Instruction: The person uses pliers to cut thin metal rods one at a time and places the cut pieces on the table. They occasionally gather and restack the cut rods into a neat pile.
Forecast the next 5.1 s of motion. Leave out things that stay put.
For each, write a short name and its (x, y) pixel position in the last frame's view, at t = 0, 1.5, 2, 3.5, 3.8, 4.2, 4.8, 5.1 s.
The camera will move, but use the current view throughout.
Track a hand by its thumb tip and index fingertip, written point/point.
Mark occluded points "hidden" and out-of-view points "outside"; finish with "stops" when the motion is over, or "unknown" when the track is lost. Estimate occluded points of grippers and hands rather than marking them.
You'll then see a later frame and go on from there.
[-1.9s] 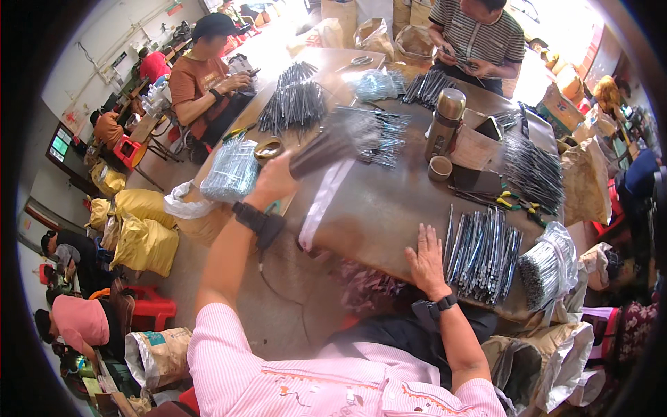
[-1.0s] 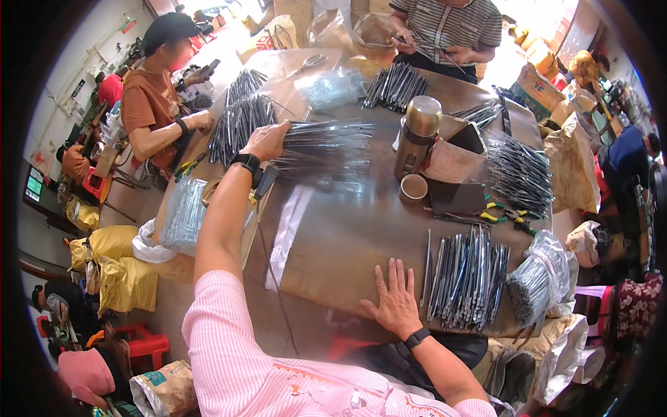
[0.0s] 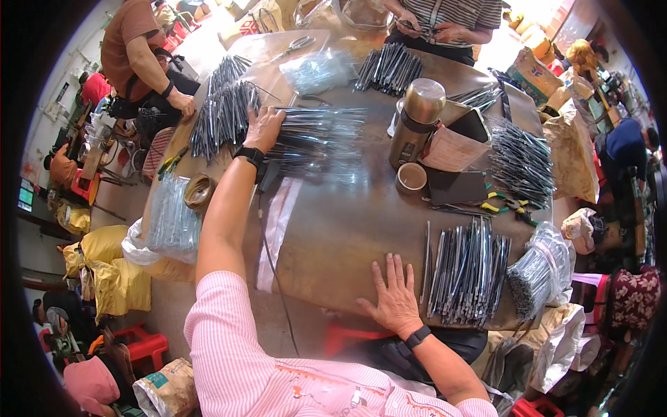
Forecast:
brown-handled pliers: (526, 329) (526, 329) (526, 329) (526, 329) (526, 329) (538, 314) (535, 335) (537, 321)
flat metal rod: (426, 260) (426, 260) (426, 260) (426, 260) (426, 260) (426, 279) (419, 303) (427, 306)
left hand: (272, 124)/(281, 115) (255, 135)/(257, 112) (253, 156)/(251, 124) (416, 284)/(407, 276) (403, 273)/(399, 263) (394, 292)/(396, 288) (383, 321)/(384, 312) (389, 323)/(391, 315)
right hand: (361, 302)/(376, 262) (362, 298)/(378, 262) (363, 295)/(379, 260) (532, 336)/(537, 331) (521, 324)/(537, 320) (518, 322)/(538, 310) (519, 322)/(519, 320) (516, 310)/(522, 310)

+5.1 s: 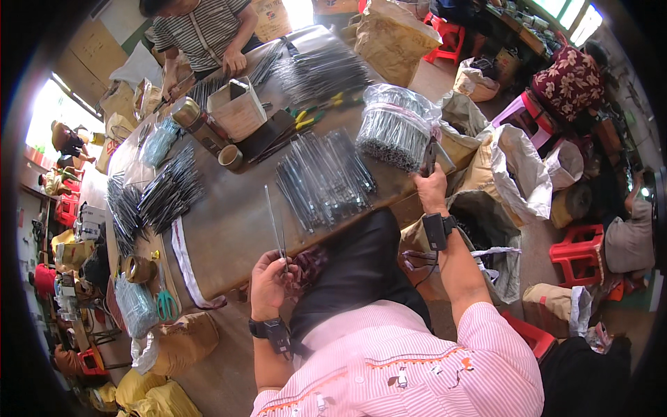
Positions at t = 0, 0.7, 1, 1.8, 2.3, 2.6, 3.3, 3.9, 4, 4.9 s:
brown-handled pliers: (429, 161) (427, 172) (433, 178) (386, 203) (381, 216) (389, 208) (400, 211) (400, 218) (398, 221) (393, 224)
flat metal rod: (275, 222) (257, 228) (265, 226) (327, 223) (318, 225) (314, 225) (332, 236) (347, 234) (348, 234) (387, 255)
thin metal wire rod: hidden (427, 172) (421, 185) (364, 218) (368, 225) (367, 226) (369, 238) (373, 241) (374, 242) (374, 234)
left hand: (281, 261)/(280, 254) (275, 268)/(271, 261) (281, 265)/(278, 260) (346, 254)/(342, 246) (344, 248)/(340, 241) (343, 254)/(340, 245) (356, 271)/(358, 255) (364, 273)/(369, 258) (365, 274)/(370, 260) (362, 253)/(361, 253)
right hand: (412, 172)/(422, 169) (429, 159)/(423, 160) (420, 176)/(419, 177) (376, 205)/(380, 198) (360, 230)/(364, 224) (370, 219)/(372, 210) (386, 217)/(383, 212) (385, 224)/(384, 212) (383, 228)/(381, 217) (373, 238)/(373, 232)

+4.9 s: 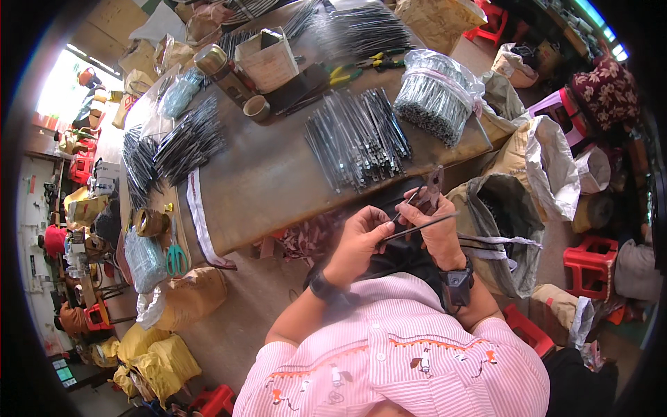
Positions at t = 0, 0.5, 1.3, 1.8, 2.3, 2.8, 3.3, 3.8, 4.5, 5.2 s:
brown-handled pliers: (430, 195) (442, 208) (416, 219) (412, 220) (414, 220) (404, 202) (427, 197) (458, 177) (475, 126) (471, 140)
flat metal rod: (419, 227) (425, 241) (428, 245) (424, 236) (425, 227) (321, 204) (249, 189) stops
thin metal wire rod: (407, 203) (410, 195) (414, 192) (410, 191) (406, 190) (318, 188) (254, 189) stops
flat metal rod: hidden hidden hidden hidden hidden (316, 159) (316, 159) (316, 159) (313, 165) (303, 181)
left hand: (391, 221)/(389, 221) (385, 221)/(389, 210) (382, 220)/(390, 206) (380, 220)/(388, 208) (385, 221)/(386, 208) (290, 205)/(288, 201) (296, 192)/(282, 189) (316, 188)/(318, 184) (309, 211)/(307, 203) (310, 223)/(310, 212)
right hand: (405, 207)/(405, 201) (443, 224)/(429, 207) (424, 234)/(412, 204) (420, 234)/(416, 219) (420, 234)/(418, 228) (409, 227)/(398, 209) (424, 225)/(411, 206) (461, 189)/(451, 183) (458, 129)/(463, 132) (469, 125)/(467, 127)

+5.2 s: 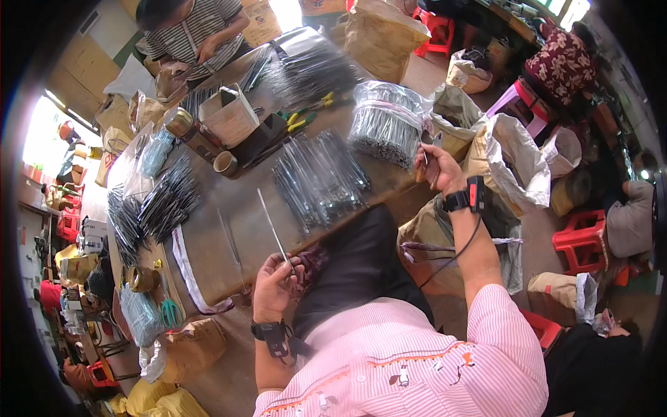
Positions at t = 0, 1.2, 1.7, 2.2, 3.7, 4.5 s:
brown-handled pliers: (426, 158) (371, 230) (381, 215) (378, 221) (379, 250) (368, 238)
flat metal rod: (273, 227) (292, 230) (329, 237) (336, 235) (391, 269) (224, 231)
thin metal wire rod: (424, 157) (374, 219) (356, 240) (357, 236) (366, 223) hidden
left hand: (286, 264)/(285, 254) (334, 262)/(331, 257) (347, 275)/(346, 262) (344, 263)/(348, 259) (347, 258)/(351, 246) (244, 256)/(240, 254)
right hand: (422, 145)/(420, 147) (347, 247)/(349, 239) (362, 227)/(360, 219) (357, 236)/(358, 230) (392, 262)/(385, 253) (377, 260)/(366, 247)

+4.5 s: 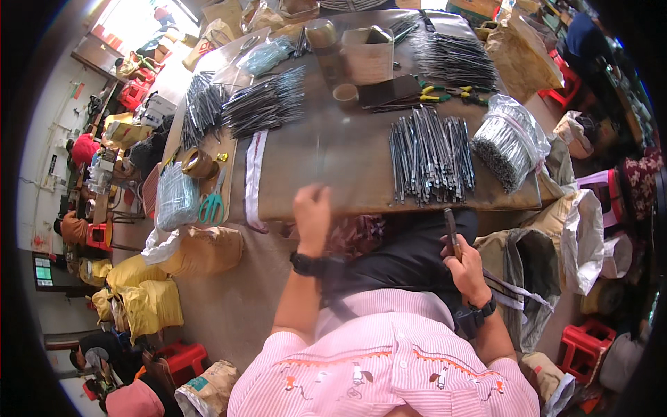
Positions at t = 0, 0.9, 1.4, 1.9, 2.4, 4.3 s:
brown-handled pliers: (452, 234) (473, 236) (523, 213) (530, 194) (531, 209) (493, 222)
flat metal rod: hidden hidden (381, 161) (383, 164) (370, 170) (408, 214)
thin metal wire rod: hidden hidden hidden hidden (529, 194) (452, 222)
left hand: (327, 190)/(323, 185) (397, 193)/(387, 185) (375, 191)/(368, 180) (375, 185)/(377, 182) (360, 204)/(364, 194) (418, 242)/(419, 229)
right hand: (450, 257)/(446, 241) (463, 256)/(457, 249) (511, 214)/(513, 207) (514, 190)/(518, 190) (532, 201)/(528, 199) (472, 212)/(478, 202)

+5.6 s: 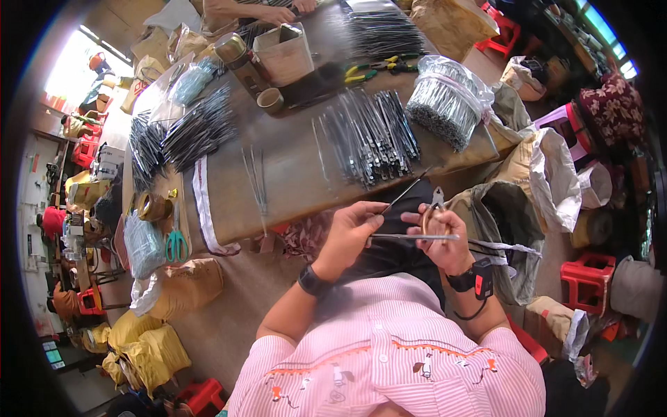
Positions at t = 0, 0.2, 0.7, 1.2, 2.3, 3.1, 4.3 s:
brown-handled pliers: (432, 211) (432, 210) (418, 218) (416, 222) (429, 201) (489, 151) (475, 164)
flat metal rod: (415, 237) (428, 249) (428, 255) (428, 245) (253, 174) (252, 182) (252, 182)
thin metal wire rod: (405, 192) (415, 193) (420, 192) (415, 190) hidden (262, 180) (262, 180)
flat metal rod: (320, 152) (320, 152) (320, 152) (320, 152) (320, 152) (307, 165) (317, 170)
left hand: (382, 219)/(388, 208) (385, 220)/(392, 207) (383, 220)/(394, 205) (385, 222)/(394, 207) (272, 197)/(261, 195) (307, 194)/(307, 190) (321, 217)/(320, 208)
right hand: (440, 210)/(424, 206) (433, 230)/(416, 214) (418, 246)/(406, 210) (421, 234)/(413, 219) (425, 224)/(413, 208) (470, 150)/(473, 147) (462, 160)/(463, 163)

